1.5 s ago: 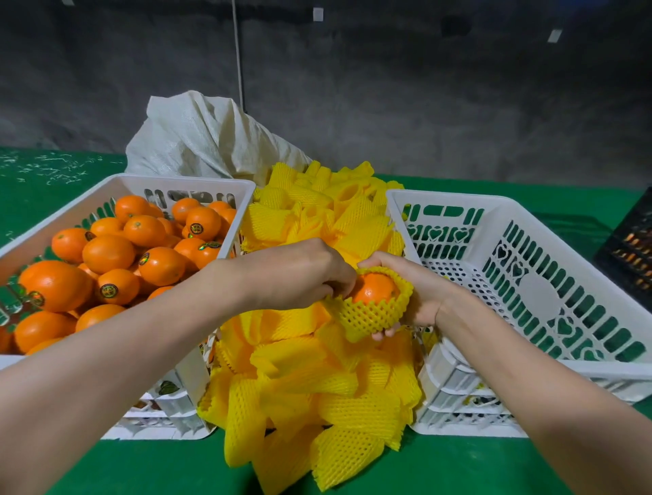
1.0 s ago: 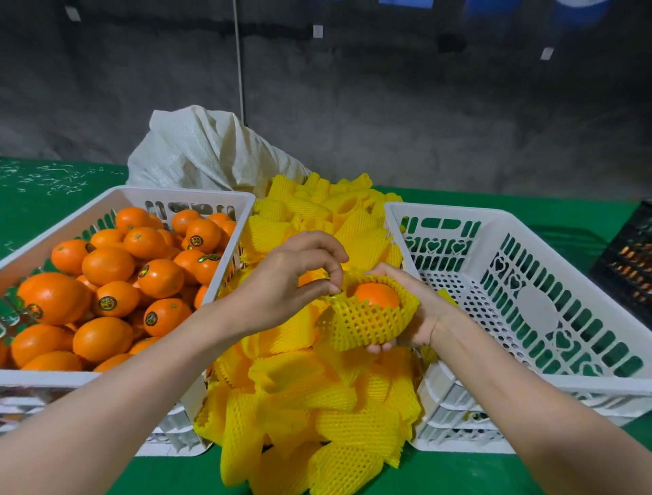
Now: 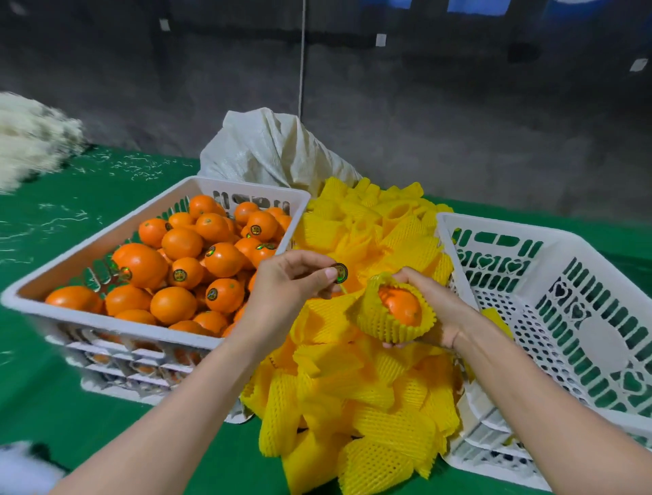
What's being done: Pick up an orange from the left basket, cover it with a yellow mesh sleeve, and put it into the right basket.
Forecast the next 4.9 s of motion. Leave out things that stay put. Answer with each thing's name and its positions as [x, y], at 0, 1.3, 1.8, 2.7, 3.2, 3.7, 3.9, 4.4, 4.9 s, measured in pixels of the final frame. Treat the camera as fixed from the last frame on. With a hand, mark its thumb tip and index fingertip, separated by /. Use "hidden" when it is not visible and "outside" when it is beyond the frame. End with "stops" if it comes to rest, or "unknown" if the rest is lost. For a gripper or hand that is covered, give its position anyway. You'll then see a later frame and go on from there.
orange: [398, 306] [348, 300] [375, 307] [454, 252] hidden hidden hidden hidden hidden
yellow mesh sleeve: [390, 311] [341, 300] [375, 305] [451, 254] [481, 341] hidden hidden hidden hidden
small dark round sticker: [339, 272] hidden [215, 372] stops
yellow mesh sleeve: hidden hidden hidden hidden hidden [411, 238] [401, 235] [325, 269] [315, 269]
left hand: [332, 273]/[334, 269] [257, 364]/[272, 377] [366, 290]/[387, 293] [440, 302]/[414, 221] [482, 318]/[485, 312] [413, 289]/[420, 280] [367, 274]/[370, 261] [314, 254]/[305, 237] [265, 268]/[277, 235]
right hand: [383, 280]/[371, 302] [337, 272]/[322, 283] [388, 324]/[392, 245] [443, 235]/[465, 226] [456, 328]/[467, 327] [407, 246]/[435, 231] [404, 242]/[410, 230] [315, 244]/[327, 235] [323, 251]/[330, 254]

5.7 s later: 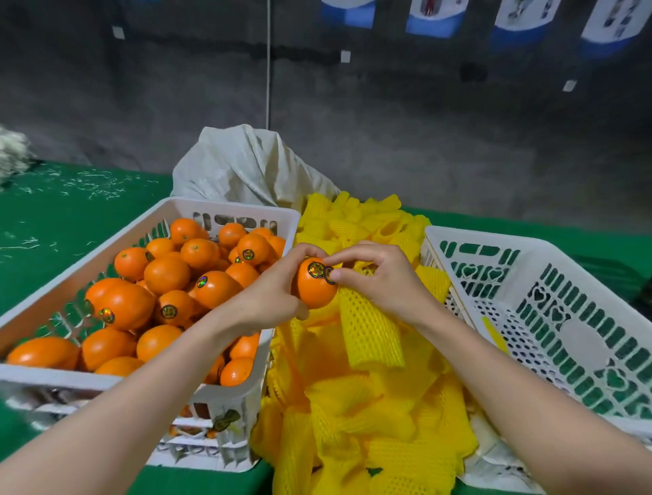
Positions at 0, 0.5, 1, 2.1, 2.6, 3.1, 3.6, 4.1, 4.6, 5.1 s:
orange: [315, 283] [270, 350] [226, 411] [141, 382] [165, 376] [255, 351] [369, 311] [392, 304] [387, 324] [389, 352]
yellow mesh sleeve: [369, 325] [357, 377] [331, 421] [300, 456] [281, 465] [391, 425] [409, 373] [410, 334] [387, 329] [384, 354]
small dark round sticker: [317, 270] [290, 340] [254, 396] [250, 400] [236, 413] stops
left hand: [314, 312]/[332, 258] [275, 312]/[286, 312] [241, 359]/[247, 368] [138, 340]/[157, 328] [163, 337]/[170, 330] [252, 324]/[260, 303] [372, 304]/[364, 287] [394, 284]/[385, 275] [368, 276]/[400, 295] [361, 284]/[348, 327]
right hand: [329, 272]/[321, 257] [291, 335]/[282, 327] [255, 387]/[237, 381] [252, 396]/[260, 400] [240, 405]/[260, 394] [337, 396]/[332, 362] [395, 320]/[404, 320] [422, 279]/[430, 311] [407, 283]/[388, 306] [401, 306]/[366, 327]

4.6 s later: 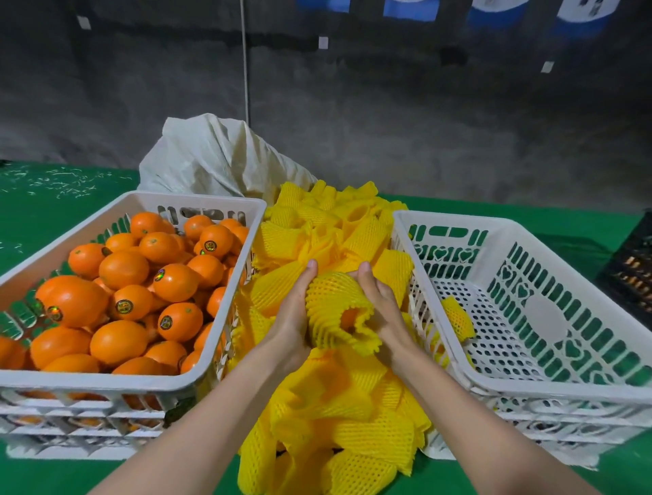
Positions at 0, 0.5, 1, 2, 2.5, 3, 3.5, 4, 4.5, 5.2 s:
orange: [336, 306] [337, 333] [337, 337] [330, 313] [476, 241] hidden hidden hidden hidden hidden
yellow mesh sleeve: [339, 311] [335, 336] [336, 336] [330, 315] [475, 241] [472, 359] hidden hidden hidden hidden
orange: [175, 282] [175, 282] [175, 282] [175, 282] [175, 282] [175, 282] [175, 282] [175, 282] [177, 281] [270, 251]
yellow mesh sleeve: hidden hidden hidden hidden [349, 280] [349, 280] [349, 280] [345, 281] [324, 277] [301, 320]
left hand: [317, 259]/[352, 277] [311, 268]/[297, 311] [320, 273]/[331, 313] [327, 261]/[324, 275] [416, 284]/[435, 280] [428, 327]/[451, 324] [289, 279]/[304, 276] [239, 287]/[252, 284] [187, 299]/[170, 267] [283, 251]/[268, 225]
right hand: [357, 265]/[337, 288] [349, 288]/[317, 310] [348, 295]/[318, 302] [333, 290]/[328, 266] [463, 230]/[474, 215] [445, 351]/[446, 324] [366, 270]/[356, 266] [348, 299]/[347, 288] [326, 240]/[316, 219] [275, 287]/[277, 290]

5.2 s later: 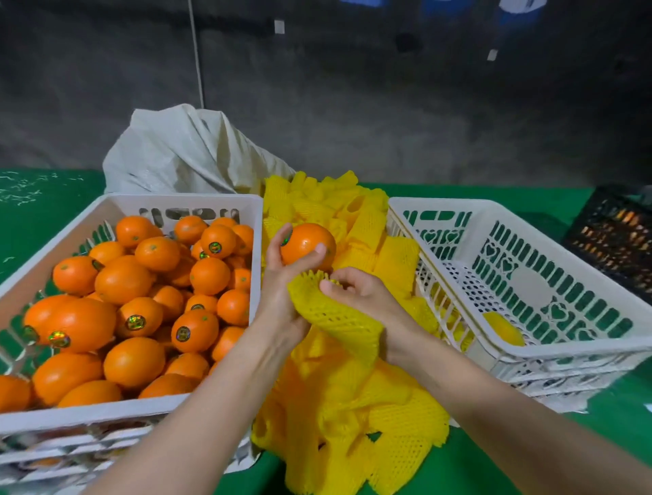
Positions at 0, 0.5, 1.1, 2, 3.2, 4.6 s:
orange: [308, 248] [326, 255] [309, 269] [344, 276] [352, 300] [427, 257]
yellow mesh sleeve: [336, 314] [376, 298] [354, 306] [360, 304] [350, 303] [408, 260]
left hand: [325, 246]/[298, 221] [363, 284]/[312, 229] [337, 289]/[295, 244] [352, 271]/[338, 248] [325, 256]/[317, 300] [334, 258]/[355, 272]
right hand: [317, 284]/[320, 286] [372, 295]/[361, 287] [353, 271]/[353, 272] [379, 268]/[379, 274] [363, 272]/[339, 274] [399, 267]/[419, 230]

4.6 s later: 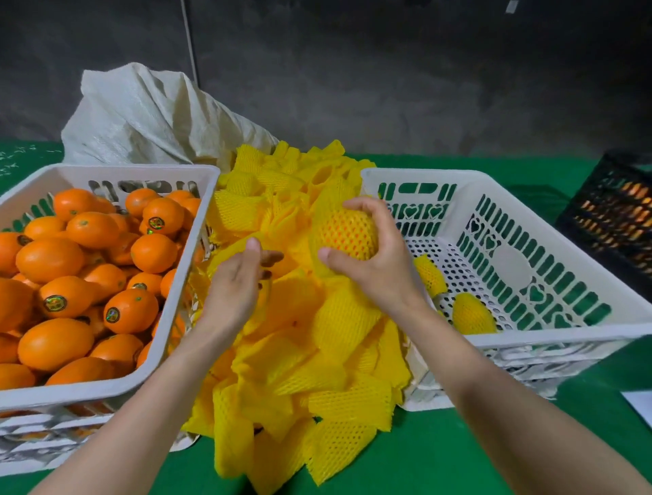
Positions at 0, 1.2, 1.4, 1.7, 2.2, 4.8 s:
orange: [130, 311] [130, 311] [130, 311] [130, 311] [135, 310] [263, 274]
yellow mesh sleeve: [344, 318] [336, 297] [286, 298] [174, 313] [147, 295] [255, 295]
left hand: [254, 237]/[285, 251] [328, 292]/[312, 282] [285, 283]/[265, 275] [213, 262]/[193, 274] [136, 324]/[133, 295] [243, 268]/[288, 251]
right hand: [318, 247]/[344, 204] [355, 228]/[348, 221] [276, 266]/[291, 256] [204, 261]/[208, 251] [200, 262]/[193, 248] [276, 215]/[285, 249]

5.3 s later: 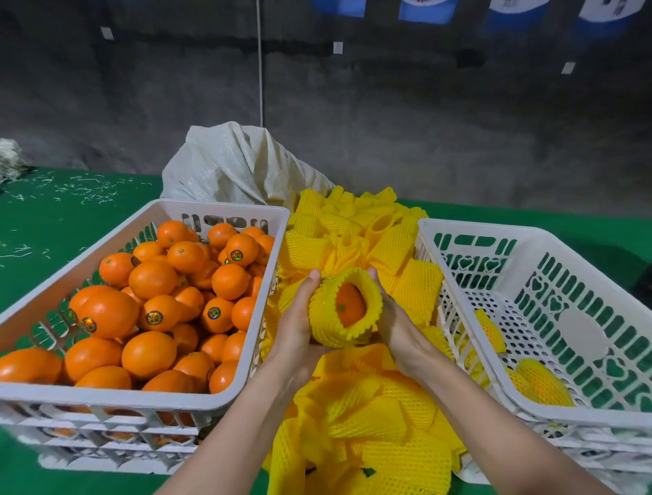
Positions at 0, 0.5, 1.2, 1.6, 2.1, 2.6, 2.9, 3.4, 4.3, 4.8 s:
orange: [347, 305] [340, 308] [362, 319] [365, 324] [362, 357] [401, 350] [513, 263] hidden hidden hidden
yellow mesh sleeve: [344, 307] [341, 311] [361, 312] [361, 326] [359, 352] [395, 348] [511, 262] [468, 313] hidden hidden
yellow mesh sleeve: hidden hidden hidden hidden hidden hidden [414, 349] [414, 349] [333, 315] [257, 268]
left hand: [322, 272]/[339, 280] [309, 264]/[306, 312] [329, 272]/[350, 290] [350, 279]/[374, 293] [369, 305]/[383, 321] [353, 287]/[360, 307] [376, 328]/[375, 318] [393, 343]/[403, 332] [316, 296]/[327, 294] [154, 308]/[135, 276]
right hand: [364, 272]/[326, 291] [360, 266]/[345, 282] [374, 276]/[348, 282] [384, 276]/[402, 311] [381, 302]/[371, 298] [387, 348]/[391, 308] [499, 245]/[525, 246] [449, 316]/[451, 295] [332, 356]/[339, 318] [282, 252]/[272, 241]

